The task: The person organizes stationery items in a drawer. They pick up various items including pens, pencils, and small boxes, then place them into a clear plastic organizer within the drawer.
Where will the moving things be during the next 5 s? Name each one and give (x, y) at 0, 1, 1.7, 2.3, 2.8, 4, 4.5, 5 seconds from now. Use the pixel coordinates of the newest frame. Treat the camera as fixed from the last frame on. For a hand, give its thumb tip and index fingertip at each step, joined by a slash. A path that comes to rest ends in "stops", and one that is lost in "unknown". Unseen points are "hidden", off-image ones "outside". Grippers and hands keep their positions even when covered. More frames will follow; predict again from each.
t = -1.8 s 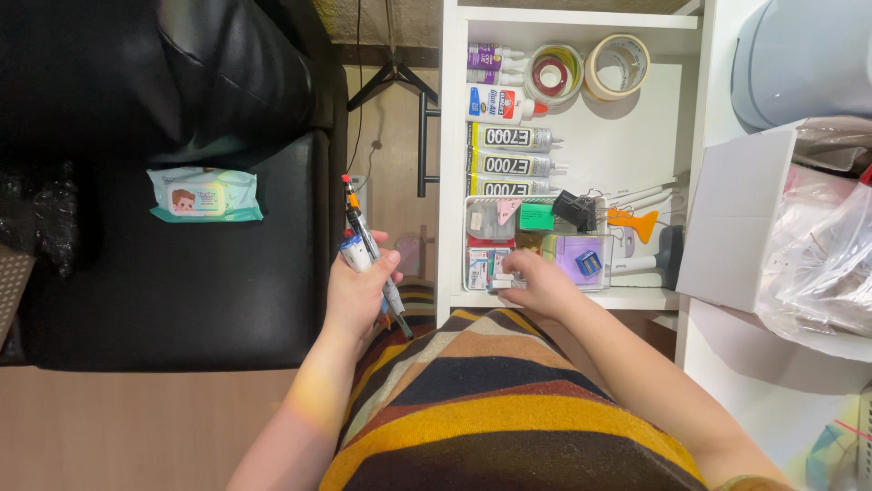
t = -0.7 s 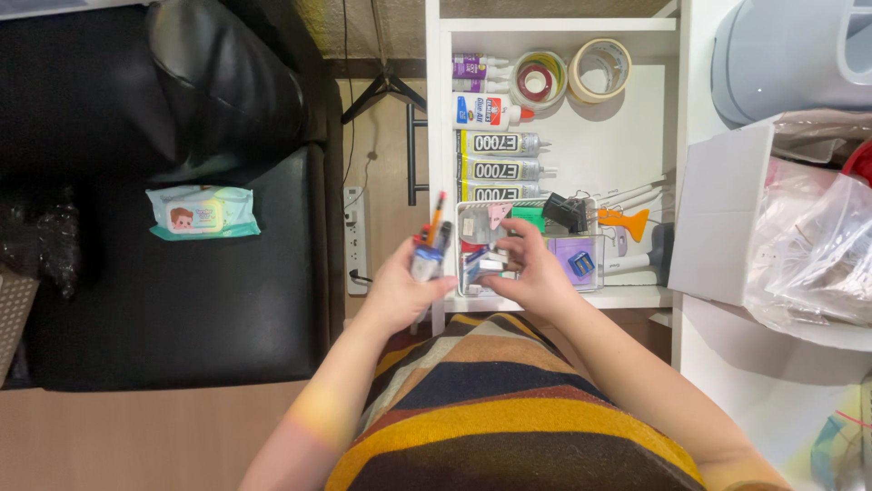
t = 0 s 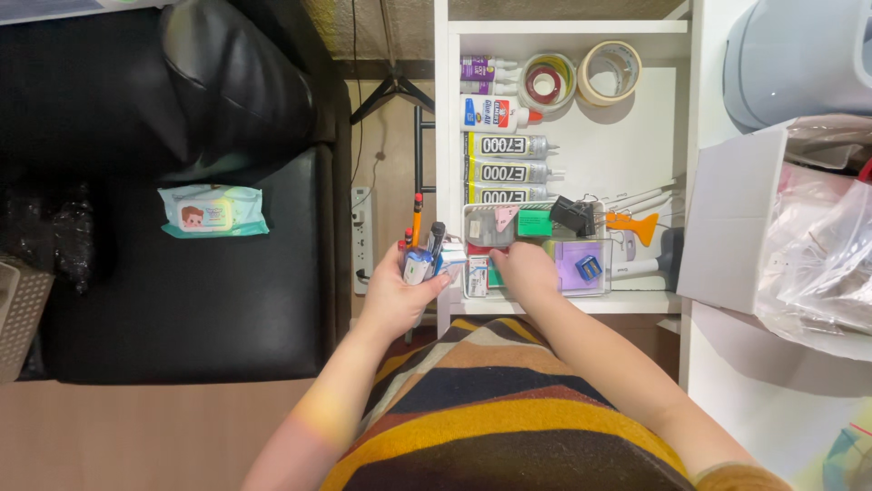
bundle of pencils and pens: (418, 261) (455, 266) (463, 278) (475, 292) (474, 287) (421, 268) stops
gray pen with black clip: (435, 250) (470, 274) (475, 288) (494, 296) (491, 293) (432, 271) stops
small white staple box: (452, 256) (496, 278) (503, 288) (513, 302) (509, 302) (498, 280) stops
left hand: (452, 282)/(429, 254) (498, 306)/(480, 266) (502, 317)/(490, 271) (495, 331)/(495, 292) (498, 333)/(491, 291) (457, 280)/(438, 259) stops
right hand: (491, 258)/(510, 267) (525, 268)/(518, 268) (530, 274)/(522, 266) (535, 290)/(535, 290) (522, 288)/(512, 278) (498, 272)/(501, 259) (504, 269)/(504, 251) (538, 248)/(543, 249)

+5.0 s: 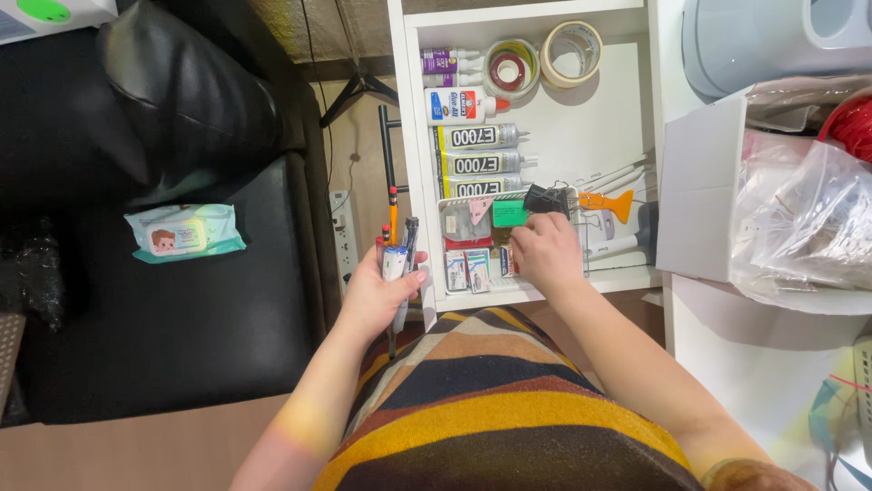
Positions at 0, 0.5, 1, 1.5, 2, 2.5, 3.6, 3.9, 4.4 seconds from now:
bundle of pencils and pens: (395, 266) (393, 268) (397, 270) (393, 278) (390, 285) (391, 284) (399, 283) (397, 282) (389, 279)
blue pencil sharpener: (564, 253) (564, 253) (564, 253) (564, 253) (564, 253) (564, 253) (555, 252) (516, 258) hidden
left hand: (429, 275)/(412, 255) (426, 278)/(410, 258) (431, 279)/(414, 259) (424, 287)/(408, 265) (420, 295)/(404, 271) (422, 295)/(406, 270) (430, 293)/(412, 269) (428, 289)/(411, 267) (421, 287)/(404, 267)
right hand: (515, 236)/(520, 237) (515, 271)/(516, 264) (503, 261)/(505, 255) (503, 260)/(498, 259) (509, 263)/(510, 260) (573, 235)/(587, 213) (555, 260)/(559, 244) (517, 262)/(513, 248) (508, 269)/(506, 269)

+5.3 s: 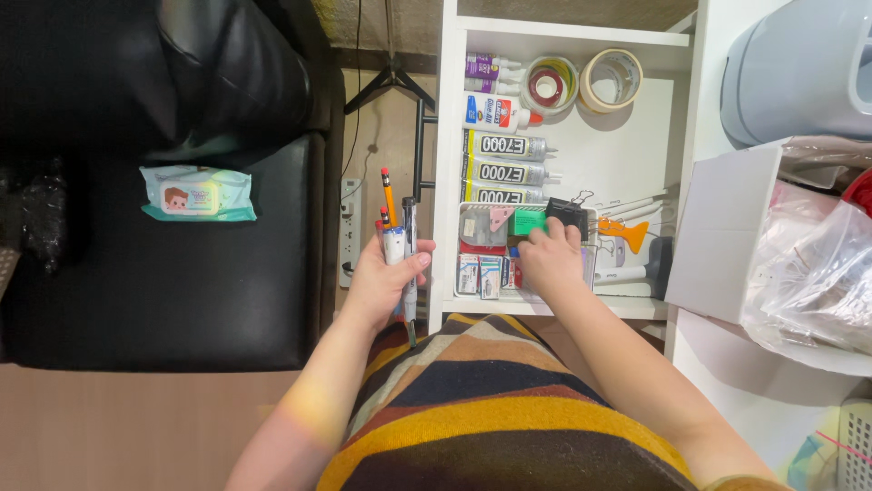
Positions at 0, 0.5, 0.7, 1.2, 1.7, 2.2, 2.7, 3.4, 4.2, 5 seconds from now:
bundle of pencils and pens: (396, 248) (397, 250) (392, 253) (388, 260) (390, 256) (404, 248) (409, 230) (472, 224) (473, 260) (462, 264)
gray pen with black clip: (410, 269) (411, 271) (407, 275) (404, 280) (405, 279) (415, 271) (425, 259) (493, 250) (616, 253) (542, 276)
left hand: (433, 257)/(415, 240) (434, 260)/(415, 244) (429, 262)/(412, 246) (425, 270)/(409, 252) (425, 267)/(409, 251) (438, 260)/(420, 243) (446, 238)/(425, 225) (507, 225)/(495, 207) (498, 249)/(486, 230) (494, 267)/(484, 246)
right hand: (523, 256)/(528, 255) (517, 255)/(518, 255) (517, 256)/(516, 256) (510, 257)/(511, 261) (581, 209)/(583, 200) (582, 212)/(591, 226) (587, 218)/(589, 231) (536, 265)/(510, 261) (639, 285)/(644, 273) (533, 294)/(545, 292)

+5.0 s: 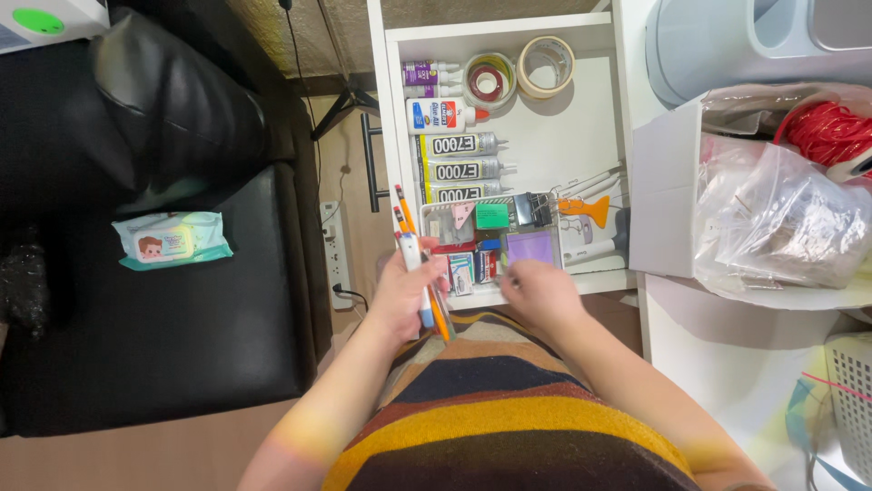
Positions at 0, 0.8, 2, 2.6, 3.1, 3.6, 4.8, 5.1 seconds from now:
bundle of pencils and pens: (417, 265) (404, 258) (392, 267) (390, 267) (381, 268) (381, 266) (357, 268) (362, 267)
gray pen with black clip: (505, 265) (554, 265) hidden (504, 252) (505, 248) (523, 231) (508, 224) (508, 224)
left hand: (446, 263)/(437, 244) (431, 256)/(419, 243) (421, 267)/(408, 252) (418, 267)/(406, 251) (410, 269)/(399, 255) (410, 266)/(398, 252) (385, 268)/(377, 256) (389, 268)/(382, 256)
right hand: (499, 284)/(511, 280) (589, 261)/(584, 265) (518, 235)/(529, 221) (516, 266)/(510, 246) (515, 267)/(514, 250) (517, 258)/(535, 230) (476, 266)/(487, 276) (485, 269)/(489, 276)

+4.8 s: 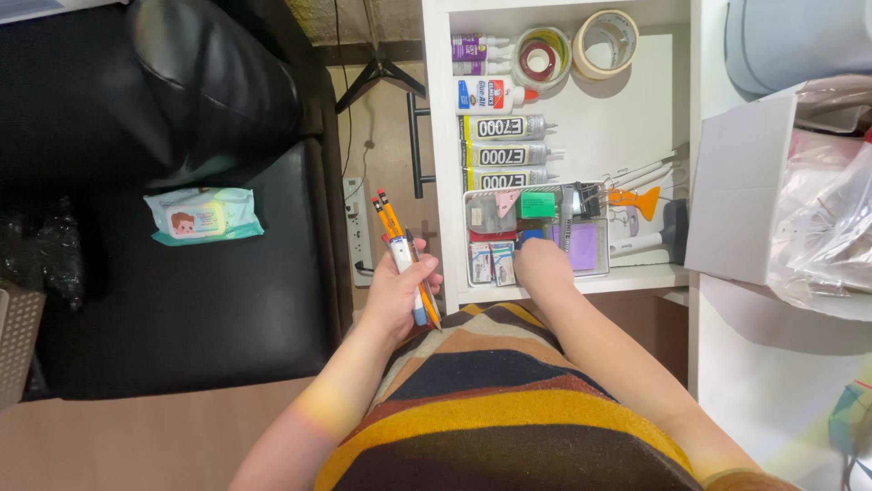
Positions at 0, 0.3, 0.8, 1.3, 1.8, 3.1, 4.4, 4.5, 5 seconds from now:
bundle of pencils and pens: (405, 259) (410, 258) (406, 254) (418, 250) (441, 244) (479, 256) (488, 259) (487, 258) (419, 245)
red and navy small packet: hidden hidden hidden (534, 251) (557, 251) (526, 268) (532, 265) (532, 260) (525, 226)
left hand: (434, 260)/(425, 246) (439, 261)/(429, 246) (437, 258)/(428, 244) (447, 259)/(437, 242) (469, 252)/(457, 238) (515, 261)/(499, 249) (525, 262)/(511, 251) (528, 261)/(512, 249) (451, 234)/(431, 232)
right hand: (519, 256)/(529, 267) (529, 260)/(531, 267) (529, 259)/(529, 264) (536, 262)/(543, 269) (557, 261)/(560, 257) (543, 256)/(535, 251) (520, 269)/(537, 249) (516, 278)/(550, 228) (531, 244)/(529, 216)

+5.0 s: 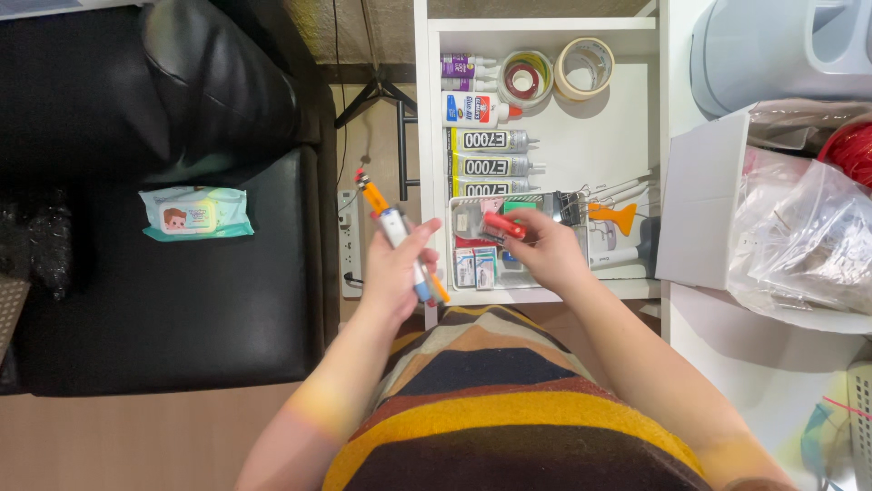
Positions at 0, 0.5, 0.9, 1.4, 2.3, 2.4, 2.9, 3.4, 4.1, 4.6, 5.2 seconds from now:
bundle of pencils and pens: (399, 237) (353, 266) (347, 271) (349, 278) (378, 270) (380, 268) (374, 271) (370, 272) (358, 279) (372, 269) (368, 274)
blue pencil sharpener: (508, 256) (508, 256) (508, 256) (508, 256) (508, 256) (508, 256) (507, 256) (506, 256) (519, 197) (517, 216) (515, 236)
red and navy small packet: (503, 226) (465, 240) (461, 243) (465, 245) (473, 248) stops
left hand: (430, 228)/(411, 226) (380, 257)/(362, 255) (373, 261)/(356, 259) (375, 268)/(360, 265) (406, 265)/(390, 260) (408, 266)/(392, 260) (402, 268)/(385, 262) (396, 267)/(381, 262) (384, 271)/(368, 266) (399, 265)/(383, 259) (395, 270)/(379, 265)
right hand: (509, 245)/(507, 218) (485, 249)/(465, 236) (466, 245)/(469, 242) (475, 238)/(478, 240) (489, 281)/(498, 271) (481, 289)/(496, 264) (511, 264)/(513, 268) (518, 260)/(521, 264) (519, 207)/(531, 193) (514, 240)/(516, 242) (527, 234)/(531, 231)

